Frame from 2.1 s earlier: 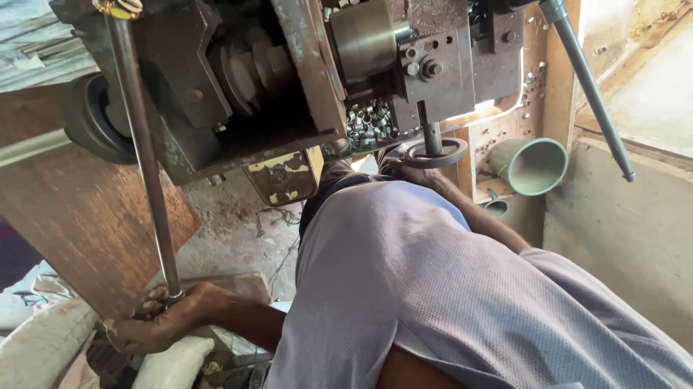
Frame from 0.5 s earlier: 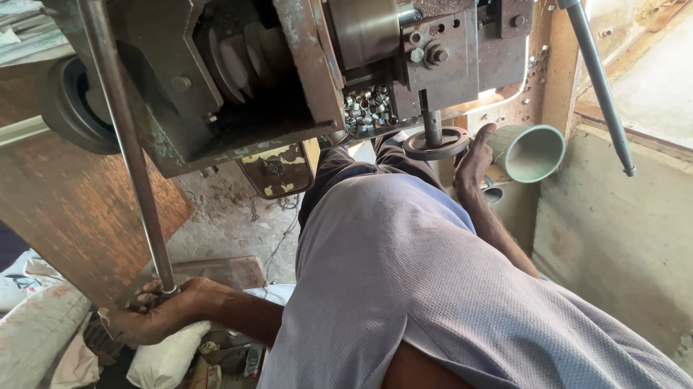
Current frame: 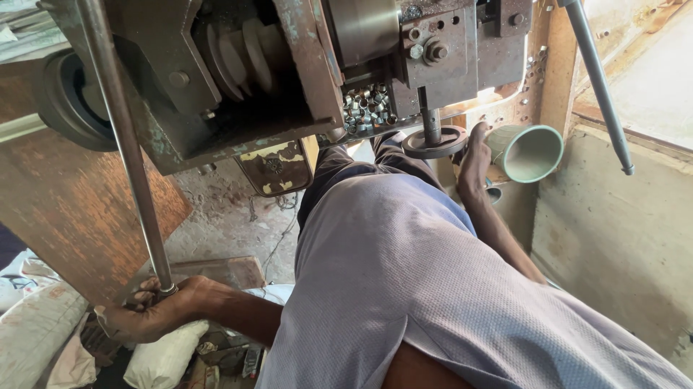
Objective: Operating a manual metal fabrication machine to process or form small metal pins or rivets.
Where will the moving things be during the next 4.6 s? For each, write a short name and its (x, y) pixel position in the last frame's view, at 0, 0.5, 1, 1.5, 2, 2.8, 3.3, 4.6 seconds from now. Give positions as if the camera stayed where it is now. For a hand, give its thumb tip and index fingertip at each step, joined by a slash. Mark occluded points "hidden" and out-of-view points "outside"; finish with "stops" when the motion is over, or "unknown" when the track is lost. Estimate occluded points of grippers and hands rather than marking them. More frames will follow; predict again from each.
long steel lever: (126, 140) (128, 146) (150, 146) (150, 147) (149, 145) (120, 142) (125, 142) (128, 143)
left hand: (114, 317)/(129, 295) (112, 312)/(132, 296) (140, 306)/(146, 295) (138, 304)/(140, 296) (138, 306)/(144, 295) (108, 319)/(114, 303) (108, 315)/(115, 302) (111, 310)/(121, 297)
right hand: (486, 126)/(460, 151) (449, 154)/(438, 155) (432, 148)/(422, 149) (415, 157)/(411, 157) (409, 156)/(407, 157) (429, 157)/(423, 164) (484, 134)/(455, 163) (425, 146)/(420, 145)

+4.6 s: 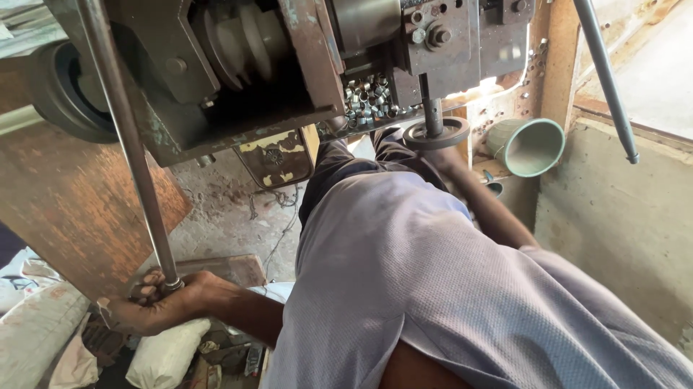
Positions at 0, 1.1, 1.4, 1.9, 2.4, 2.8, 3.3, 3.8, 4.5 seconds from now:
long steel lever: (128, 138) (124, 138) (133, 142) (153, 138) (153, 140) (142, 138) (131, 134) (131, 143) (124, 134)
left hand: (113, 305)/(124, 291) (110, 325)/(130, 300) (117, 317)/(133, 296) (167, 300)/(161, 281) (159, 292)/(162, 273) (125, 312)/(139, 289) (110, 320)/(128, 298) (104, 317)/(121, 299) (103, 316)/(127, 293)
right hand: (426, 140)/(421, 139) (418, 157)/(417, 155) (458, 145)/(446, 147) (418, 154)/(413, 152) (410, 146)/(407, 146) (407, 150)/(410, 155) (432, 151)/(426, 145) (491, 126)/(457, 148) (493, 117)/(461, 142)

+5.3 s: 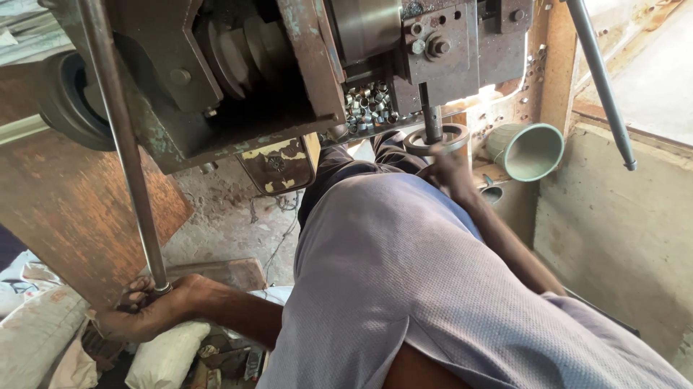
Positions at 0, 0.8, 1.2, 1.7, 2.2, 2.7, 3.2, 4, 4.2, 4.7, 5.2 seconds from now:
long steel lever: (125, 140) (132, 149) (116, 151) (120, 152) (120, 151) stops
left hand: (101, 321)/(120, 301) (123, 319)/(129, 303) (98, 331)/(118, 311) (97, 326)/(120, 310) (98, 329)/(114, 305) (97, 331)/(122, 306) (106, 318)/(125, 306) (95, 327)/(114, 308) stops
right hand: (436, 143)/(431, 164) (417, 143)/(413, 139) (441, 151)/(434, 149) (469, 136)/(445, 158) (484, 128)/(453, 151) (417, 153)/(415, 151) (411, 162)/(409, 170) (409, 158)/(407, 163) (466, 140)/(445, 161) (483, 126)/(449, 144) (412, 153)/(409, 155)

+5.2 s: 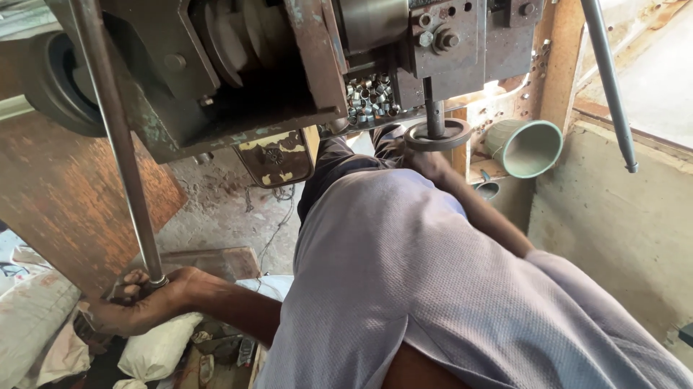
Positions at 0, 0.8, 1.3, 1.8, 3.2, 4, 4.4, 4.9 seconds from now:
left hand: (98, 313)/(118, 295) (99, 311)/(114, 288) (99, 317)/(113, 289) (95, 321)/(120, 294) (96, 318)/(119, 298) (94, 314)/(114, 289) (98, 313)/(115, 287) (99, 305)/(116, 281)
right hand: (416, 144)/(413, 146) (418, 158)/(415, 160) (453, 140)/(436, 159) (492, 119)/(455, 136) (451, 141)/(435, 153) (490, 116)/(461, 144) (496, 112)/(451, 129) (455, 136)/(445, 139)

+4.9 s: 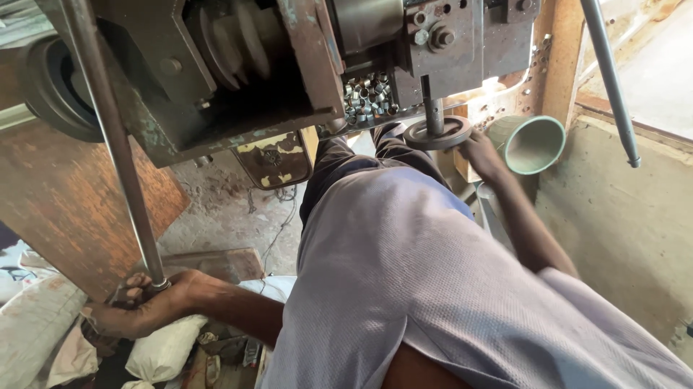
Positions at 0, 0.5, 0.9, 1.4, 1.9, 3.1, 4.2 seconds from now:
left hand: (97, 315)/(114, 291) (99, 312)/(120, 297) (90, 320)/(112, 298) (94, 327)/(116, 298) (95, 325)/(110, 298) (88, 325)/(112, 304) (89, 320)/(112, 305)
right hand: (452, 139)/(442, 142) (421, 146)/(412, 143) (432, 141)/(430, 137) (490, 120)/(456, 138) (472, 128)/(447, 144) (437, 142)/(431, 142) (456, 136)/(438, 151)

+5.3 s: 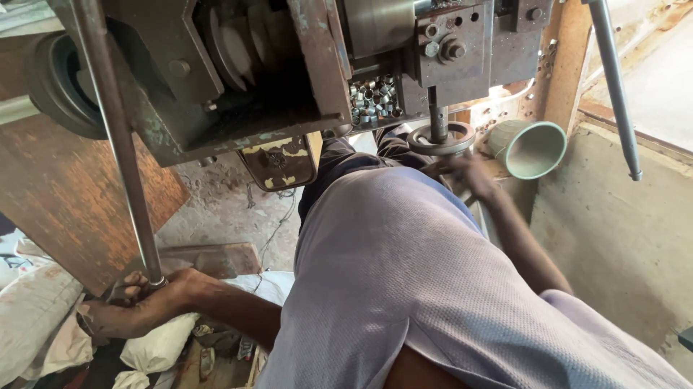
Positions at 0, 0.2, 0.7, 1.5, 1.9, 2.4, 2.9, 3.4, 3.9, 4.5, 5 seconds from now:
long steel lever: (119, 135) (122, 133) (120, 133) (119, 132) (133, 131) (115, 131) (116, 137) (114, 139) (117, 138) (119, 135) (113, 135)
left hand: (91, 312)/(109, 296) (93, 314)/(112, 296) (92, 310)/(111, 294) (97, 314)/(115, 289) (110, 302)/(124, 289) (89, 311)/(110, 294) (91, 312)/(110, 297) (94, 318)/(110, 297) (100, 309)/(115, 294) (91, 308)/(106, 293) (88, 315)/(102, 296)
right hand: (441, 161)/(431, 160) (421, 152)/(421, 152) (497, 126)/(459, 139) (437, 135)/(432, 141) (431, 138)/(431, 137) (432, 148)/(426, 142) (495, 120)/(455, 133) (444, 138)/(434, 150) (423, 154)/(416, 155) (451, 142)/(444, 143) (492, 121)/(454, 136)

